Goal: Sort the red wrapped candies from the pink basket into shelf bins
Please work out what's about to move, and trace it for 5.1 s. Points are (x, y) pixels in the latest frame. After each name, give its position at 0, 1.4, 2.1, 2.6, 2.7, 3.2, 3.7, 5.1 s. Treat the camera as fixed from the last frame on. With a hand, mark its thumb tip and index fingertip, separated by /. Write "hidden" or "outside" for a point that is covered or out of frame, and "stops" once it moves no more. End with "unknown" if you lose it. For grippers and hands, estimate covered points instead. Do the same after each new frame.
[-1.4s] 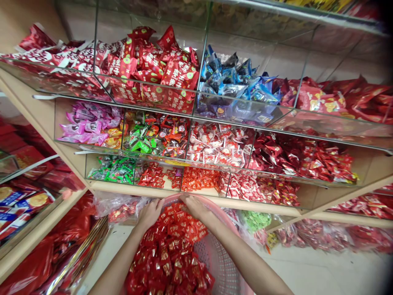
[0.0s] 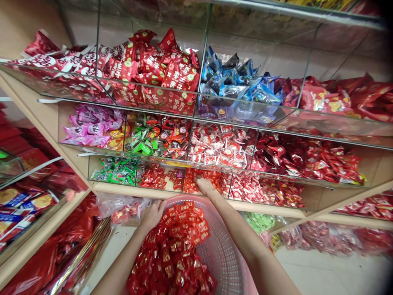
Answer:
right hand: (198, 185)/(195, 183) (194, 197)/(191, 191) (184, 207)/(183, 201) (195, 187)/(196, 189) (195, 188)/(197, 190) (192, 190)/(195, 191) (195, 184)/(198, 187) (171, 206)/(171, 208)

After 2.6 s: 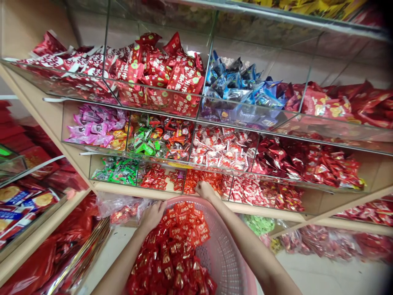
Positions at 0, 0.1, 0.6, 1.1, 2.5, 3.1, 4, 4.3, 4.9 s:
left hand: (166, 203)/(165, 206) (166, 202)/(165, 207) (166, 203)/(164, 207) (166, 202)/(164, 206) (163, 199)/(166, 201) (163, 199)/(166, 202) (164, 201)/(165, 202) (167, 202)/(169, 201) (181, 216)/(182, 213)
right hand: (196, 188)/(197, 191) (195, 189)/(197, 191) (192, 191)/(196, 192) (196, 185)/(199, 188) (171, 207)/(171, 209) (189, 191)/(191, 192) (194, 188)/(196, 193) (192, 206)/(194, 211) (186, 215)/(184, 215)

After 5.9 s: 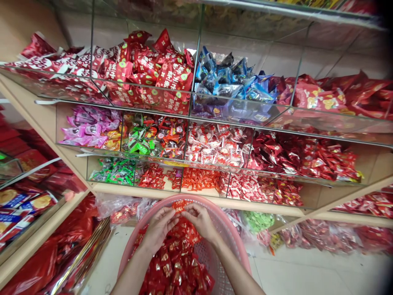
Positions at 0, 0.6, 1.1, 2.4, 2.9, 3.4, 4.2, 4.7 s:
red wrapped candy: (180, 211) (181, 210) (181, 209) (163, 203) hidden hidden hidden hidden
left hand: (175, 212)/(173, 211) (176, 211)/(175, 211) (177, 212)/(176, 212) (161, 203)/(158, 204) (167, 206)/(167, 211) (163, 200)/(162, 204) (160, 202)/(160, 204) (160, 203)/(160, 205)
right hand: (183, 213)/(184, 211) (188, 208)/(185, 212) (187, 208)/(185, 208) (204, 197)/(202, 201) (204, 198)/(203, 201) (206, 196)/(204, 201) (196, 191)/(196, 187) (201, 187)/(199, 188)

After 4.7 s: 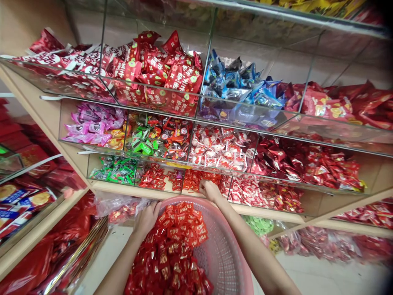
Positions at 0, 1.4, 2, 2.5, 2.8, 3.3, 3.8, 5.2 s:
right hand: (201, 189)/(200, 191) (201, 216)/(204, 220) (200, 206)/(203, 215) unknown

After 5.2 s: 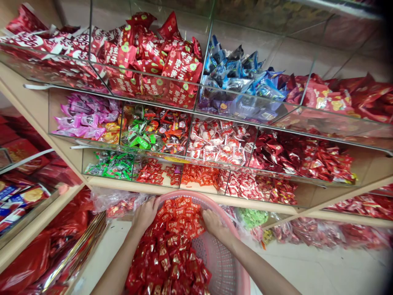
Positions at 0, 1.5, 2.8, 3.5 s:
red wrapped candy: hidden hidden (205, 220) (201, 228)
right hand: (203, 218)/(202, 217) (186, 181)/(190, 184) (208, 221)/(211, 226) (201, 221)/(204, 226)

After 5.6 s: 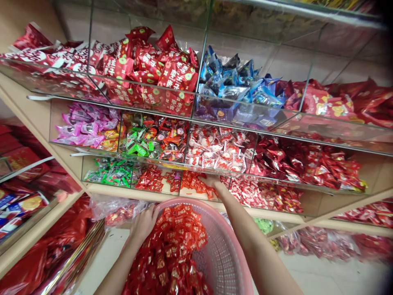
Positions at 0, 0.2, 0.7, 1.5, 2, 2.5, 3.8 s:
right hand: (198, 177)/(201, 170) (201, 182)/(201, 175) (197, 176)/(197, 175) (186, 182)/(185, 173) (194, 189)/(187, 184) (188, 185)/(193, 184) (196, 220)/(194, 217)

